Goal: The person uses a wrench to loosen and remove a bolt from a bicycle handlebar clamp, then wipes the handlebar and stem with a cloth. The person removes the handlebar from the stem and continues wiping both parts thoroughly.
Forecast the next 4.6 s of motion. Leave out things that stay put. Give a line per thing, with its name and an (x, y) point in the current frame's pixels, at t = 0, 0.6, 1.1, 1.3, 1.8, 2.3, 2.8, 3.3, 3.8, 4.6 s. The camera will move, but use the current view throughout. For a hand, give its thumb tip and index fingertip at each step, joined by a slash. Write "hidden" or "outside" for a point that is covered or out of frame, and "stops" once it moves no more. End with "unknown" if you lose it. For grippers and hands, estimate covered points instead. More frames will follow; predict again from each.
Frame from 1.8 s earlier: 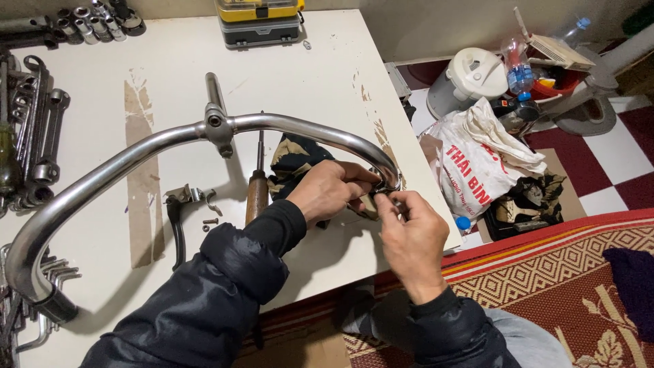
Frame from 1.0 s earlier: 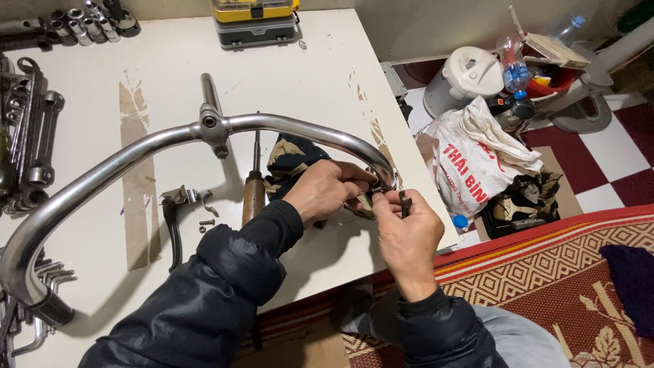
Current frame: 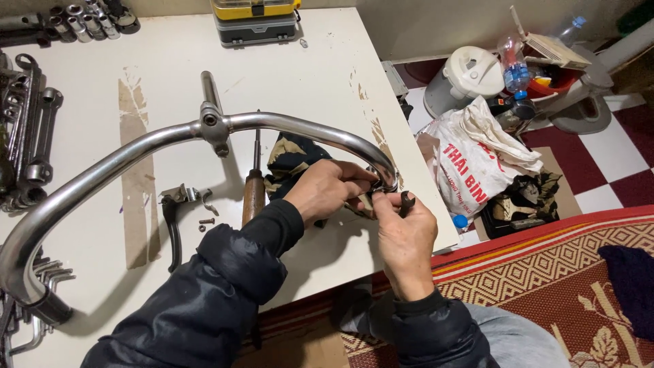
longer open-end wrench: (406, 206) (416, 218) (430, 202) (424, 201) (412, 204) (406, 206) (409, 196) (357, 222) (364, 232) (392, 239)
left hand: (367, 189)/(377, 182) (364, 188)/(379, 182) (371, 198)/(375, 178) (382, 207)/(377, 179) (385, 204)/(375, 181) (386, 203)/(376, 180) (383, 205)/(379, 182) (365, 192)/(379, 182) stops
right hand: (370, 197)/(371, 202) (425, 206)/(411, 196) (461, 193)/(441, 192) (453, 194)/(436, 196) (431, 197)/(416, 200) (427, 202)/(412, 204) (393, 195)/(394, 191) (342, 238)/(336, 232) (348, 265)/(343, 259) (383, 192)/(371, 202)

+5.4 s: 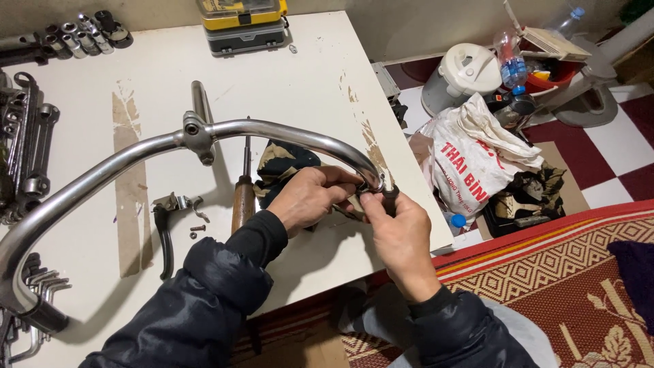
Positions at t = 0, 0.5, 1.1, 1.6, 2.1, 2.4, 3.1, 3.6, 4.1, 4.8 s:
longer open-end wrench: (390, 204) (394, 206) (398, 208) (396, 210) (395, 208) (396, 210) (394, 207) (379, 218) (343, 233) (228, 235)
small rusty bolt: hidden hidden hidden hidden hidden hidden hidden hidden (319, 224) (232, 225)
left hand: (355, 191)/(366, 182) (353, 191)/(365, 182) (356, 190)/(364, 182) (353, 190)/(362, 180) (351, 192)/(361, 183) (351, 192)/(360, 182) (354, 186)/(358, 184) (352, 187)/(356, 190) (308, 209)/(307, 226) (201, 228)/(203, 243)
right hand: (367, 196)/(367, 210) (367, 196)/(360, 211) (358, 197)/(361, 203) (373, 195)/(362, 207) (374, 198)/(364, 206) (361, 196)/(363, 202) (366, 200)/(361, 207) (351, 212)/(354, 219) (322, 229)/(329, 230) (235, 229)/(237, 222)

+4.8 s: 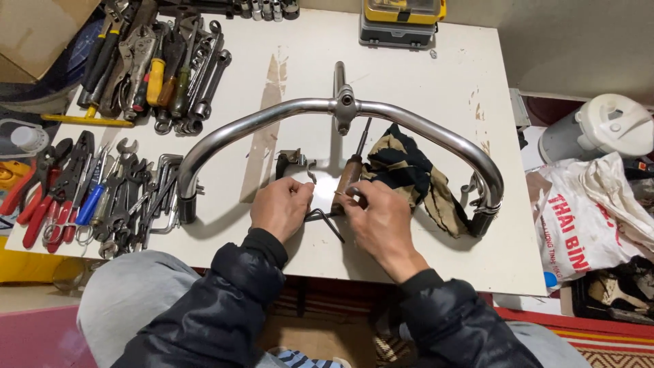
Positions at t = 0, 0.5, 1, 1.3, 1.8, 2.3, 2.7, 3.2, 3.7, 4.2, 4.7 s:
longer open-end wrench: (358, 198) (317, 185) (315, 204) (314, 215) (312, 235) (295, 229) (313, 243) stops
small rusty bolt: (340, 194) (328, 188) (318, 183) stops
pair of black hex keys: (323, 219) (323, 219) (323, 219) (323, 219) (323, 219) (323, 219) (325, 222) (314, 219) (307, 217) (309, 212) (289, 208)
left hand: (312, 187)/(307, 201) (306, 182)/(300, 191) (266, 197)/(265, 188) (251, 188)/(247, 182) (269, 212)/(264, 211) (279, 219)/(272, 215) (318, 217)/(315, 208) (302, 212)/(300, 206) (312, 213)/(302, 218) (307, 207)/(306, 209) (313, 204)/(313, 204)
right hand: (342, 199)/(346, 194) (328, 187)/(329, 187) (334, 184)/(341, 171) (380, 194)/(382, 187) (320, 242)/(317, 235) (312, 233)/(309, 230) (358, 217)/(361, 212) (327, 233)/(332, 231) (322, 223)/(318, 216) (327, 219)/(330, 218) (306, 221)/(305, 227)

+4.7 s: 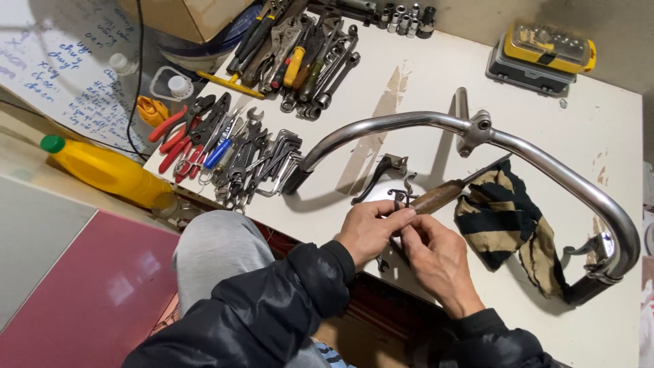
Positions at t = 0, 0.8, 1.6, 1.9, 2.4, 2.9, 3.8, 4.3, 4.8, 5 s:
black brake lever: (587, 248) (587, 248) (587, 248) (587, 248) (587, 248) (587, 248) (585, 272) (576, 263) (582, 229) (570, 224)
small metal clamp bracket: (605, 278) (605, 278) (605, 278) (605, 278) (605, 278) (605, 278) (618, 284) (631, 275) outside outside
pair of black hex keys: (399, 208) (213, 133) (265, 153) (267, 149) hidden hidden hidden hidden hidden hidden
left hand: (414, 212)/(409, 212) (237, 140)/(234, 146) (281, 168)/(280, 169) (274, 161)/(272, 165) (293, 160)/(293, 151) (487, 256)/(485, 258) (586, 271)/(579, 260) (588, 249)/(586, 251) (567, 224)/(569, 228) (538, 216)/(542, 221)
right hand: (404, 225)/(399, 231) (453, 266)/(448, 263) (450, 267)/(449, 262) (450, 264)/(449, 263) (558, 253)/(548, 242) (616, 289)/(629, 258) (599, 284)/(633, 263) (639, 292)/(632, 255) outside outside

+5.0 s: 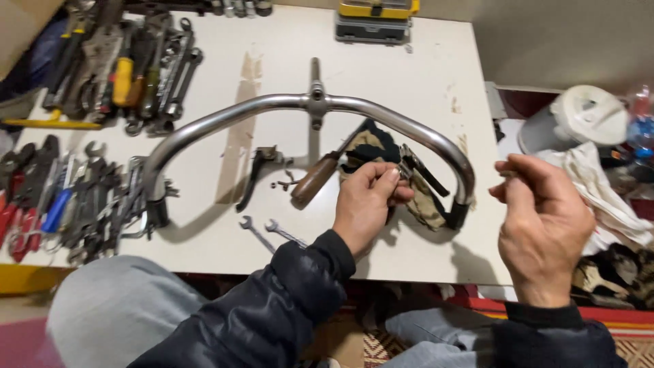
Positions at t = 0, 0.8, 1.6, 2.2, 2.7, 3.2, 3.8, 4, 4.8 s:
longer open-end wrench: (287, 235) (287, 235) (287, 235) (287, 235) (287, 235) (287, 235) (275, 234) (275, 232) (343, 229)
shorter open-end wrench: (259, 235) (259, 235) (259, 235) (259, 235) (259, 235) (259, 235) (259, 235) (267, 240) (321, 220)
black brake lever: (419, 170) hidden hidden (219, 175) stops
small metal clamp bracket: (504, 169) (337, 201) (303, 169) (301, 153) (305, 162) stops
wooden-handled screwdriver: (323, 170) (323, 170) (323, 170) (323, 170) (322, 164) (352, 155) (366, 147) stops
left hand: (394, 171)/(401, 173) (246, 186)/(243, 191) (241, 157)/(241, 155) (263, 229)/(251, 225) (277, 239)/(266, 232) (274, 240)/(263, 236) (241, 240)/(246, 239) (243, 241)/(249, 238) (267, 251)/(259, 245)
right hand: (516, 177)/(507, 158) (339, 211)/(335, 203) (302, 177)/(299, 172) (298, 157)/(303, 155) (278, 203)/(301, 179) (339, 205)/(342, 172) (267, 256)/(295, 240) (281, 248)/(294, 234) (352, 245)/(359, 239)

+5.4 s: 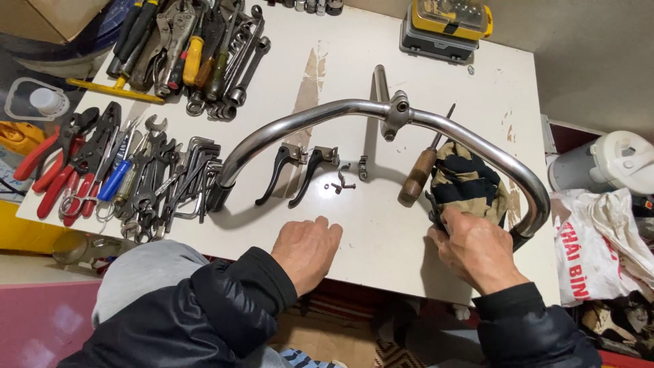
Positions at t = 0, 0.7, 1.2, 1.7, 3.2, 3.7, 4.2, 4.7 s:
longer open-end wrench: (435, 216) (452, 246) stops
left hand: (322, 249)/(319, 249) (344, 244)/(352, 247) (397, 266)/(366, 268) (409, 252)/(391, 247) (349, 247)/(355, 242) (362, 255)/(356, 255) (372, 236)/(385, 242) (398, 211)/(408, 237)
right hand: (435, 234)/(443, 224) (445, 207)/(451, 236) (428, 234)/(433, 213) (378, 348)/(384, 327) (342, 292)/(352, 280) (340, 292)/(347, 278) (358, 275)/(359, 265) (350, 255)/(370, 229)

